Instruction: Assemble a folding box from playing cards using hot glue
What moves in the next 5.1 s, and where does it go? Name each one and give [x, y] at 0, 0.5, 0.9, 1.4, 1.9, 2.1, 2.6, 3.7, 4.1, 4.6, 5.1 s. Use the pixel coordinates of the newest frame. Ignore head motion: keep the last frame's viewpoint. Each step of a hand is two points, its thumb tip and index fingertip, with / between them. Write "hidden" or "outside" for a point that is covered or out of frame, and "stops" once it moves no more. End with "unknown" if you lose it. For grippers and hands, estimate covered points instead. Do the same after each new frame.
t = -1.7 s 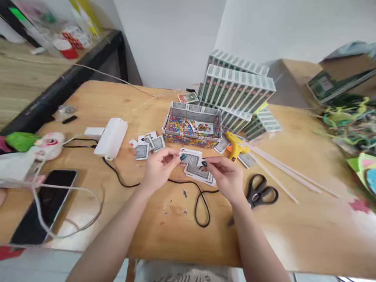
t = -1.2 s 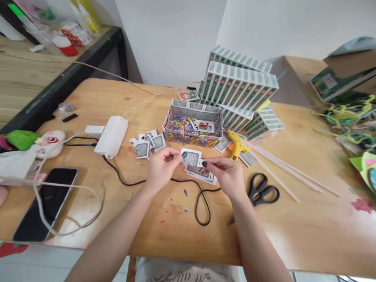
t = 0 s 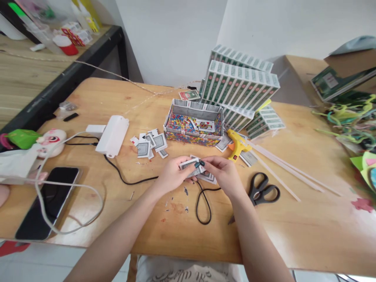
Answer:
left hand: [200, 166]/[198, 166] [198, 164]/[198, 168] [198, 163]/[199, 166] [190, 154]/[193, 159] [196, 163]/[195, 161] [194, 163]/[192, 166] [192, 162]/[192, 166] [190, 157]/[189, 157] [192, 159]/[191, 160] [190, 158]/[187, 156] [190, 159]/[186, 156]

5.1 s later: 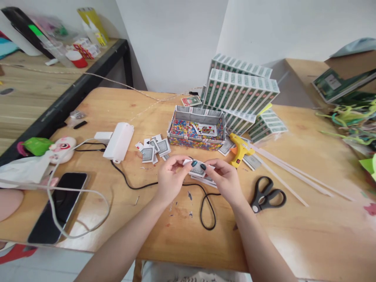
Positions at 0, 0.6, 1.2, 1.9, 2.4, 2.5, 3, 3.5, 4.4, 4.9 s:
notched playing card piece with tabs: [198, 168] [200, 163] [203, 169] [202, 181] [209, 178] [213, 175] [232, 164] [222, 166] [221, 164] [230, 159]
left hand: [193, 163]/[190, 160] [194, 166]/[197, 167] [194, 166]/[198, 169] [187, 161]/[189, 162] [183, 156]/[182, 160] [182, 157]/[182, 160] [183, 163]/[190, 163] [169, 154]/[156, 139] [162, 150]/[161, 140] [166, 152]/[162, 139]
right hand: [203, 167]/[202, 168] [214, 166]/[206, 167] [202, 170]/[199, 172] [199, 179]/[196, 183] [207, 166]/[209, 169] [212, 164]/[213, 167] [235, 155]/[236, 157] [225, 157]/[226, 162] [222, 154]/[223, 162] [236, 152]/[235, 160]

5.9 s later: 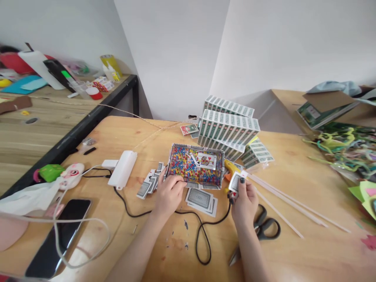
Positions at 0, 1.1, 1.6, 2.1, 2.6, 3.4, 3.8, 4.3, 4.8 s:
notched playing card piece with tabs: [237, 182] [230, 185] [226, 186] [227, 191] [197, 212] [150, 186] [137, 186] stops
whole red hearts playing card: [199, 199] [199, 199] [199, 199] [199, 199] [199, 199] [199, 199] [198, 197] [197, 195] [192, 195]
left hand: [182, 182]/[186, 187] [178, 175]/[181, 164] [200, 180]/[205, 176] [198, 173]/[204, 171] [203, 201]/[197, 210] [142, 180]/[143, 187] [173, 183]/[176, 178] [191, 191]/[193, 192] [187, 184]/[187, 186]
right hand: [242, 180]/[239, 184] [235, 181]/[235, 179] [231, 182]/[232, 182] [232, 182]/[230, 182] [203, 198]/[207, 209] [216, 187]/[219, 204] [202, 204]/[200, 188] [202, 196]/[198, 194] [200, 196]/[199, 193]

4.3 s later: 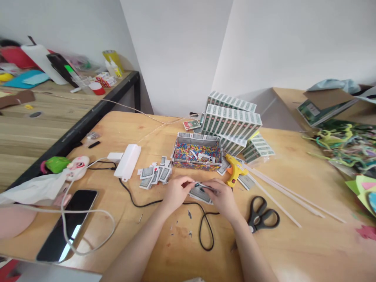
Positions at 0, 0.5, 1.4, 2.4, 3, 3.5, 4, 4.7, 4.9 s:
whole red hearts playing card: [200, 186] [196, 186] [197, 184] [184, 168] [186, 169] [177, 164] [172, 159] [202, 182] [205, 179]
left hand: [194, 183]/[195, 185] [190, 176]/[190, 179] [189, 173]/[186, 179] [177, 169]/[176, 171] [176, 171]/[178, 172] [168, 166]/[167, 165] [166, 166]/[165, 164] [193, 190]/[203, 188] [195, 189]/[204, 189]
right hand: [205, 188]/[200, 187] [203, 188]/[201, 185] [207, 183]/[208, 185] [224, 176]/[224, 174] [217, 179]/[222, 165] [215, 180]/[221, 166] [216, 180]/[221, 167] [202, 190]/[209, 172] [202, 191]/[210, 173]

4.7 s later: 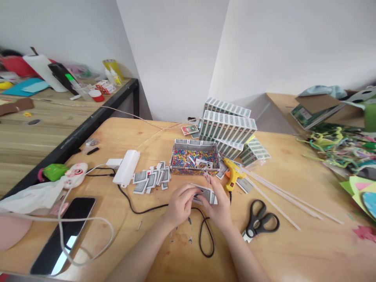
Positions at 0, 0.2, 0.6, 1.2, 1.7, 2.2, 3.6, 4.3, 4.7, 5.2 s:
whole red hearts playing card: [201, 186] [204, 183] [208, 188] [208, 177] [186, 175] [191, 172] [178, 190] [192, 196] [204, 187] [211, 184]
left hand: [193, 195]/[203, 192] [194, 194]/[203, 194] [195, 195]/[201, 191] [198, 195]/[200, 188] [193, 200]/[191, 209] [187, 182]/[180, 172] [175, 172]/[180, 165] [185, 182]/[188, 183] [179, 171]/[182, 162] [183, 157]/[184, 161]
right hand: [201, 195]/[208, 176] [202, 196]/[209, 177] [202, 194]/[211, 183] [204, 189]/[207, 183] [207, 183]/[203, 193] [209, 183]/[205, 188] [201, 192]/[199, 185] [201, 194]/[196, 185] [204, 187]/[202, 191] [216, 175]/[216, 172]

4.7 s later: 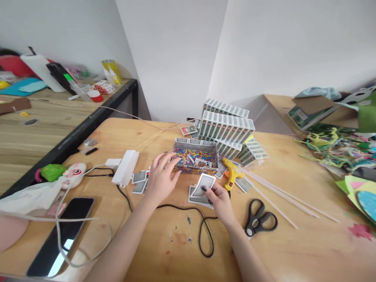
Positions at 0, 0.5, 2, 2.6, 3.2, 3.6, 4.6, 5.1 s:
colorful open box made of playing cards: [196, 157] [200, 162] [186, 172] [182, 178] [182, 178] [184, 170] [189, 177] [189, 173]
whole red hearts playing card: [203, 186] [211, 182] [207, 160] [198, 174] [197, 179] [185, 176] [194, 173] [190, 183]
left hand: [179, 171]/[182, 162] [182, 157]/[184, 160] [179, 147]/[188, 149] [187, 158]/[198, 161] [192, 158]/[195, 162] [175, 140]/[177, 150] [187, 148]/[191, 155] [183, 145]/[188, 152]
right hand: [204, 186]/[201, 190] [216, 174]/[216, 171] [204, 163]/[197, 163] [205, 173]/[194, 175] [210, 181]/[193, 179] [196, 176]/[179, 165] [203, 170]/[185, 170] [202, 181]/[184, 175]

